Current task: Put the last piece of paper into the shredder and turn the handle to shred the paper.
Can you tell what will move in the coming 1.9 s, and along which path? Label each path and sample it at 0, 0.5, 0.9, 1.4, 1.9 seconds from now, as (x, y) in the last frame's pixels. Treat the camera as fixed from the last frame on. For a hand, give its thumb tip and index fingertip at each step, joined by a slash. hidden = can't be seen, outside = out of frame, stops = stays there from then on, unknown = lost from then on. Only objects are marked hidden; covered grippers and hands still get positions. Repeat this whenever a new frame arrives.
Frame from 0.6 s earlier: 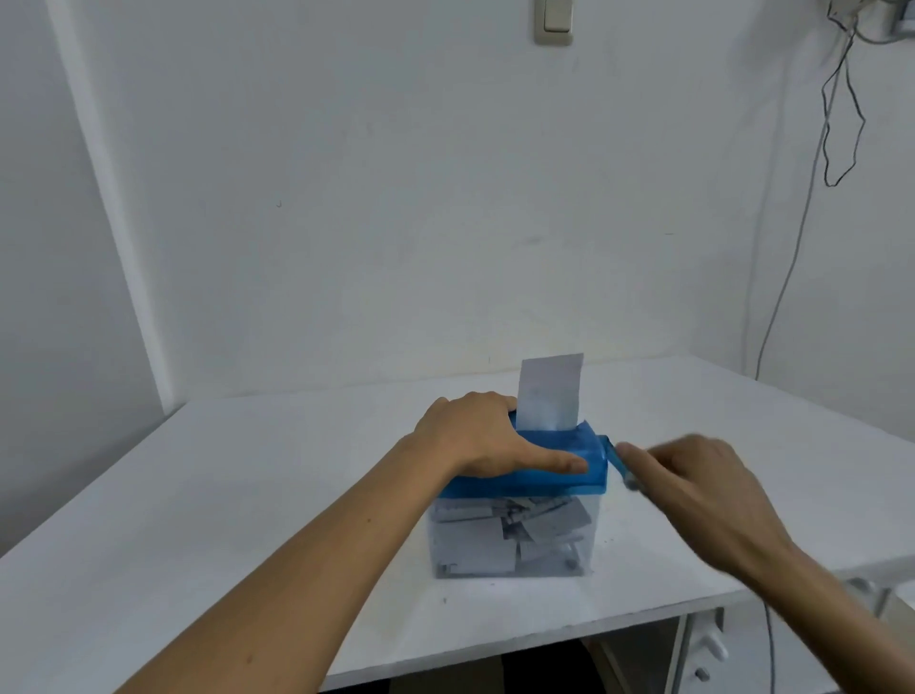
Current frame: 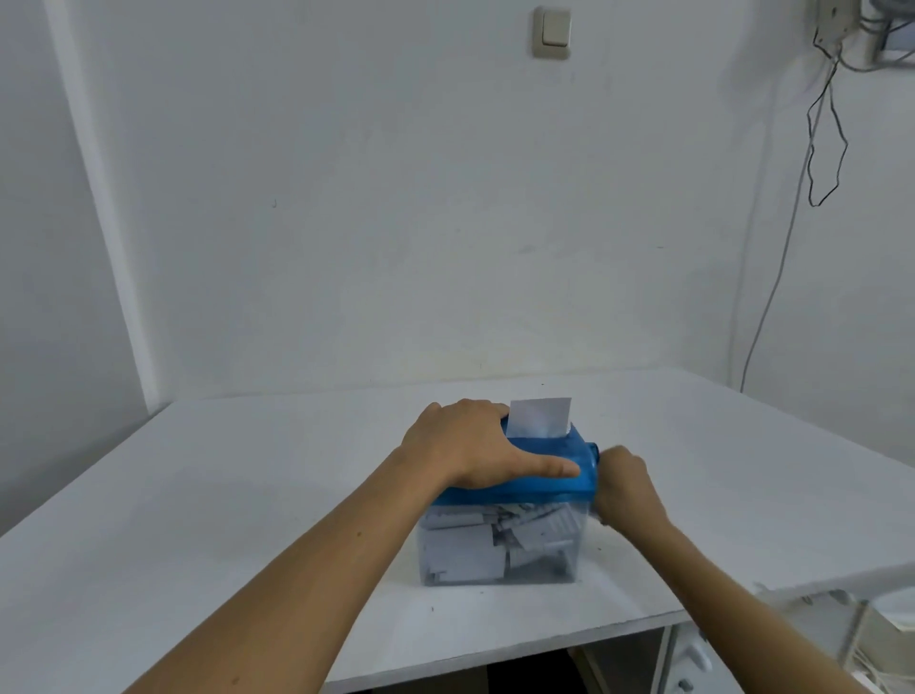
right hand: (586, 478)/(597, 495) (601, 405)/(635, 455) (578, 467)/(589, 474) (585, 405)/(612, 446) (573, 475)/(579, 482)

